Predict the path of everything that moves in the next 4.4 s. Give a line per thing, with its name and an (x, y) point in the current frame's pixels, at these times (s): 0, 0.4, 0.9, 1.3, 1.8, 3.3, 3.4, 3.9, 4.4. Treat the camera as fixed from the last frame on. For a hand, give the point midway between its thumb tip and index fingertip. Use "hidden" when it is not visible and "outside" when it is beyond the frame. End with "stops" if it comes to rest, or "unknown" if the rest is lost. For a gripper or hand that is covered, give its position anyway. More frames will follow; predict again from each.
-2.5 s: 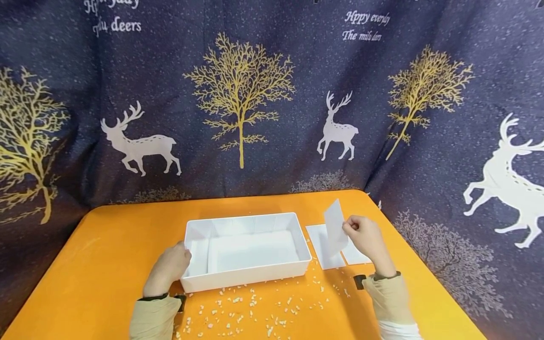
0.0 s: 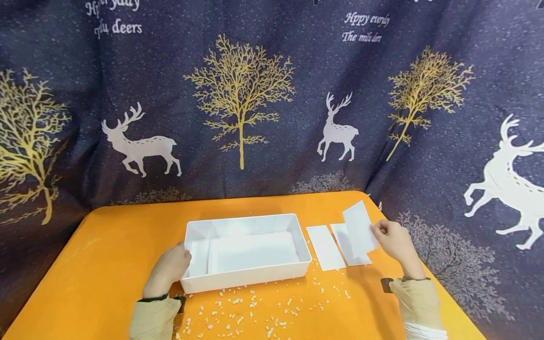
white plastic divider panel: (360, 229) (362, 229) (364, 231) (365, 232) (369, 235) (375, 235) (376, 235) stops
right hand: (373, 231) (375, 232) (378, 233) (380, 234) (383, 237) (391, 237) (392, 237) (395, 236) (397, 237)

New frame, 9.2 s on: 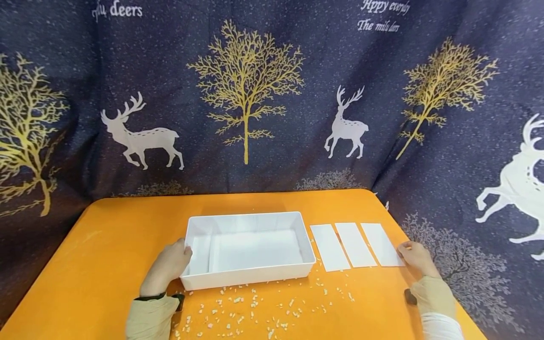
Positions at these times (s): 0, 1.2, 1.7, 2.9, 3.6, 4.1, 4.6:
right hand: (402, 248) (385, 238) (372, 230) (345, 227) (332, 228) (315, 230) (303, 231)

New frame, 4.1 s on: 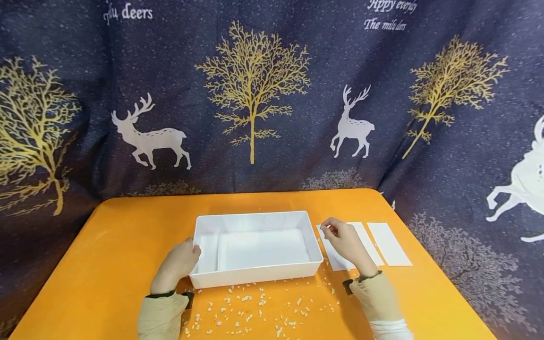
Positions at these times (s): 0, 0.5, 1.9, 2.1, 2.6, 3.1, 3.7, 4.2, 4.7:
right hand: (322, 229) (310, 230) (275, 239) (267, 241) (255, 245) (246, 249) (236, 253) (230, 251) (219, 254)

